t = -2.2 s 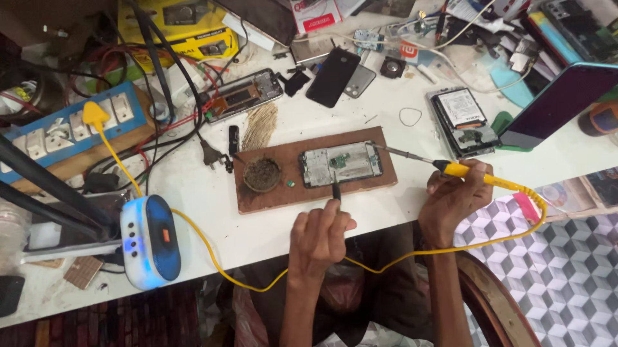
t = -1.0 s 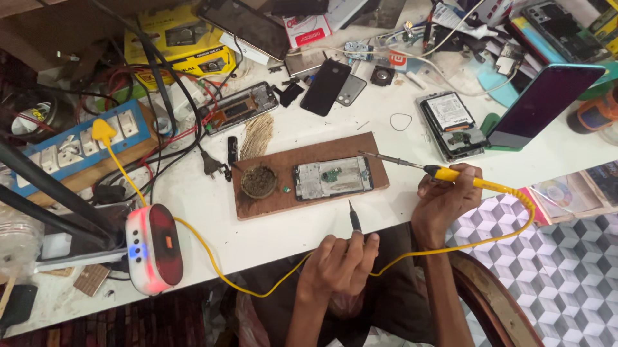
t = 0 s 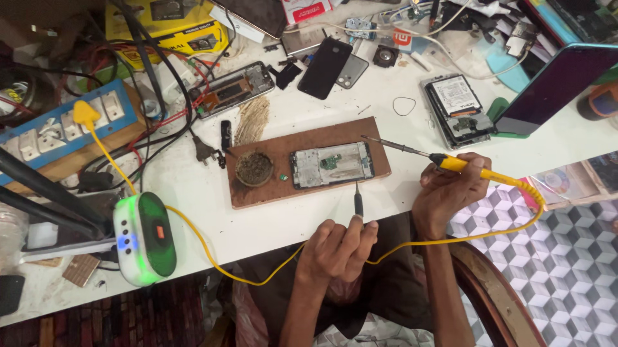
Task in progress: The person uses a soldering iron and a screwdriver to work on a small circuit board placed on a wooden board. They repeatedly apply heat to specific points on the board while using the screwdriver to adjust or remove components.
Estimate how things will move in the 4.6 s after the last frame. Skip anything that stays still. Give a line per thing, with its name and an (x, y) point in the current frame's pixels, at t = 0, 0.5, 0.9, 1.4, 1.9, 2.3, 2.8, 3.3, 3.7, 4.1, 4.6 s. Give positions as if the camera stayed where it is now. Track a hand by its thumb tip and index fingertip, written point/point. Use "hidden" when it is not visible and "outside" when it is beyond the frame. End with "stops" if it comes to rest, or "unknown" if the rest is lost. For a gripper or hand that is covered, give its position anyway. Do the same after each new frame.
yellow soldering iron: (452, 164) (452, 165) (453, 165) (447, 147) (439, 144) (449, 158) (423, 162) (421, 158) stops
black and green screwdriver: (358, 205) (356, 199) (344, 208) (309, 158) (318, 147) (318, 139) hidden hidden hidden hidden hidden
left hand: (372, 229)/(371, 221) (367, 222)/(369, 212) (349, 220)/(345, 213) (294, 155)/(290, 127) (306, 139)/(313, 111) (312, 140)/(320, 105) (309, 143)/(316, 105) (310, 149)/(319, 108) stops
right hand: (485, 162)/(462, 161) (485, 162)/(460, 161) (488, 165)/(462, 159) (478, 154)/(459, 143) (448, 149)/(448, 139) (468, 160)/(454, 153) (437, 149)/(431, 154) (436, 148)/(430, 152) stops

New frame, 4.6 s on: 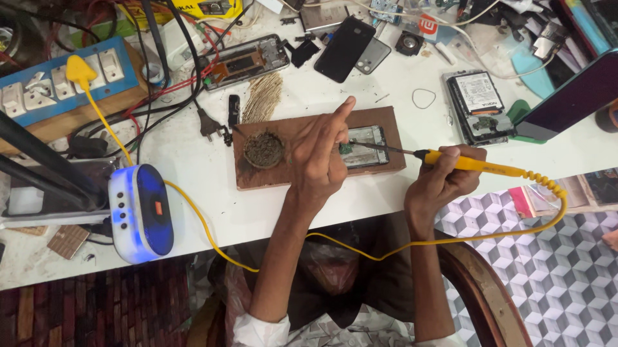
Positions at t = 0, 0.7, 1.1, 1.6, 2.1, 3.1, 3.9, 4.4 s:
yellow soldering iron: (436, 157) (434, 158) (428, 145) (413, 102) (426, 106) (336, 171) (318, 172) (323, 171)
black and green screwdriver: hidden hidden hidden hidden hidden (324, 288) (361, 310) (362, 313)
left hand: (330, 136)/(349, 95) (332, 137)/(350, 97) (331, 143)/(350, 99) (329, 146)/(348, 100) (325, 146)/(344, 98) (365, 321)/(375, 325) (377, 323)/(369, 317) (372, 317)/(368, 315)
right hand: (456, 150)/(448, 155) (455, 151)/(445, 156) (444, 129)/(439, 137) (395, 96)/(402, 111) (404, 100)/(412, 113) (339, 175)/(345, 162) (317, 177)/(322, 164) (329, 177)/(332, 163)

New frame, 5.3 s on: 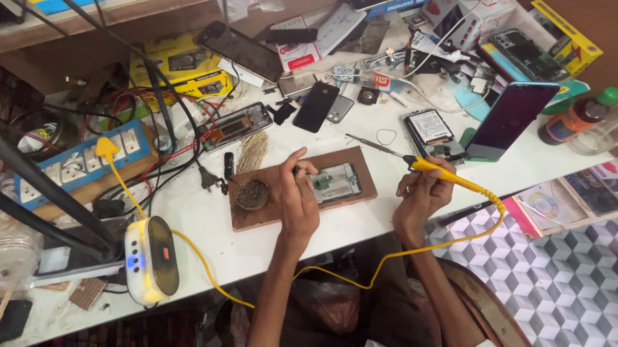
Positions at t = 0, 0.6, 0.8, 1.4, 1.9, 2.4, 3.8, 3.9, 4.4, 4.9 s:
yellow soldering iron: (421, 165) (424, 166) (423, 168) (417, 175) (409, 176) (395, 174) (401, 170) stops
black and green screwdriver: (301, 173) (308, 189) (307, 189) (297, 167) (307, 165) (310, 170) stops
left hand: (299, 170)/(303, 149) (304, 186)/(309, 172) (307, 185)/(311, 172) (291, 164)/(297, 148) (301, 155)/(311, 133) stops
right hand: (439, 167)/(429, 160) (442, 170)/(432, 161) (442, 169)/(432, 161) (437, 169)/(425, 170) (427, 167)/(421, 169) (408, 164)/(406, 164) (417, 159)/(411, 161) stops

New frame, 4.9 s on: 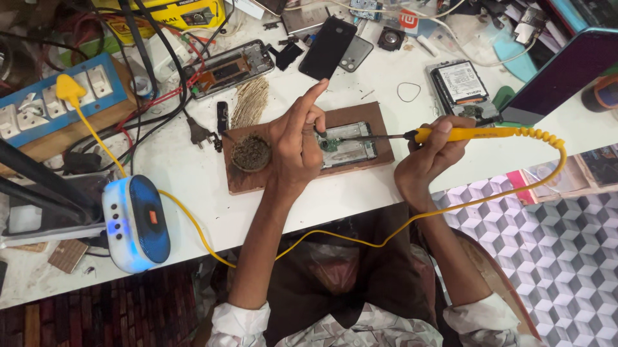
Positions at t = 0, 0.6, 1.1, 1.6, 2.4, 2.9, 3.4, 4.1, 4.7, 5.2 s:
yellow soldering iron: (426, 135) (423, 136) (421, 135) (422, 127) (392, 80) (389, 81) (387, 91) (388, 93) (386, 95) (381, 98)
black and green screwdriver: (317, 134) (319, 135) (318, 135) (318, 135) hidden hidden (244, 199) (293, 162) (272, 149) (274, 150)
left hand: (306, 113)/(322, 80) (308, 114)/(324, 81) (306, 120)/(324, 83) (306, 127)/(324, 82) (309, 128)/(329, 87) (313, 130)/(320, 96) (263, 228)/(264, 212) (293, 184)/(298, 165) (281, 197)/(283, 166) (293, 187)/(265, 176)
right hand: (447, 126)/(438, 126) (444, 125)/(436, 125) (442, 124)/(434, 125) (442, 111)/(432, 116) (371, 76)/(380, 81) (367, 82)/(376, 86) (369, 89)/(376, 92) (371, 90)/(377, 93) (369, 92)/(377, 93) (363, 96)/(369, 97)

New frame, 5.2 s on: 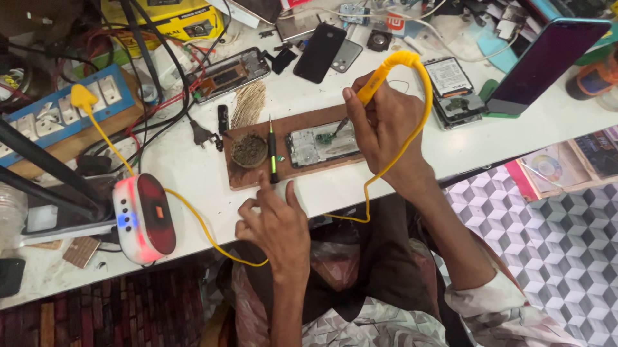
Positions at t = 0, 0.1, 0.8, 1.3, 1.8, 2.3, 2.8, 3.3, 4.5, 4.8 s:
yellow soldering iron: (366, 93) (366, 97) (435, 131) (435, 134) (428, 143) (419, 130) (418, 133) (419, 135) (409, 141) (412, 136)
left hand: (291, 185)/(265, 174) (295, 184)/(272, 172) (320, 180)/(309, 170) (348, 177)/(342, 160) (351, 179)/(357, 163) (354, 185)/(358, 168) (350, 189)/(360, 171) (334, 183)/(343, 171) (345, 179)/(341, 178) (400, 221)/(390, 221)
right hand: (349, 92)/(355, 93) (349, 93)/(354, 93) (444, 134)/(444, 124) (446, 137)/(443, 130) (436, 144)/(437, 137) (421, 135)/(423, 128) (417, 135)/(420, 129) (419, 140)/(421, 134) stops

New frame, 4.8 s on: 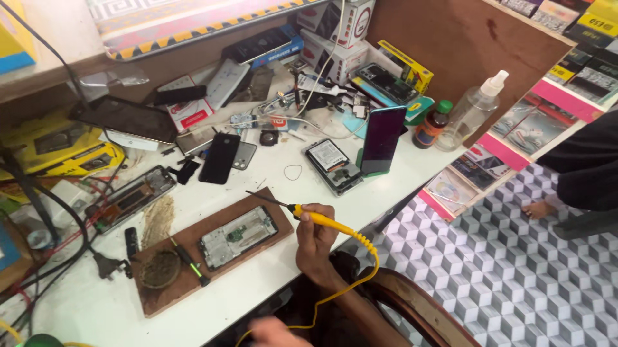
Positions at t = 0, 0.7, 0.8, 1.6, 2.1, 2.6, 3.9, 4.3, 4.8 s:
yellow soldering iron: (304, 213) (317, 211) (314, 216) (307, 226) (310, 223) stops
black and green screwdriver: (188, 259) (188, 259) (188, 259) (188, 259) (189, 270) (200, 285) (197, 241) (195, 251) (191, 240)
small green circuit board: (236, 235) (236, 235) (236, 235) (236, 235) (236, 235) (236, 235) (236, 235) (231, 248) (226, 241)
left hand: (301, 297)/(291, 301) (273, 295)/(259, 292) (251, 286)/(240, 284) (222, 282)/(204, 280) (217, 303)/(207, 281) (200, 287)/(192, 278) (190, 245)/(192, 232) (189, 255)/(192, 239) (183, 245)/(186, 233)
right hand: (307, 214)/(307, 210) (325, 211)/(320, 211) (322, 212)/(318, 212) (316, 215)/(313, 219) (318, 212)/(314, 216) (323, 211)/(317, 214) (325, 213)/(319, 214) stops

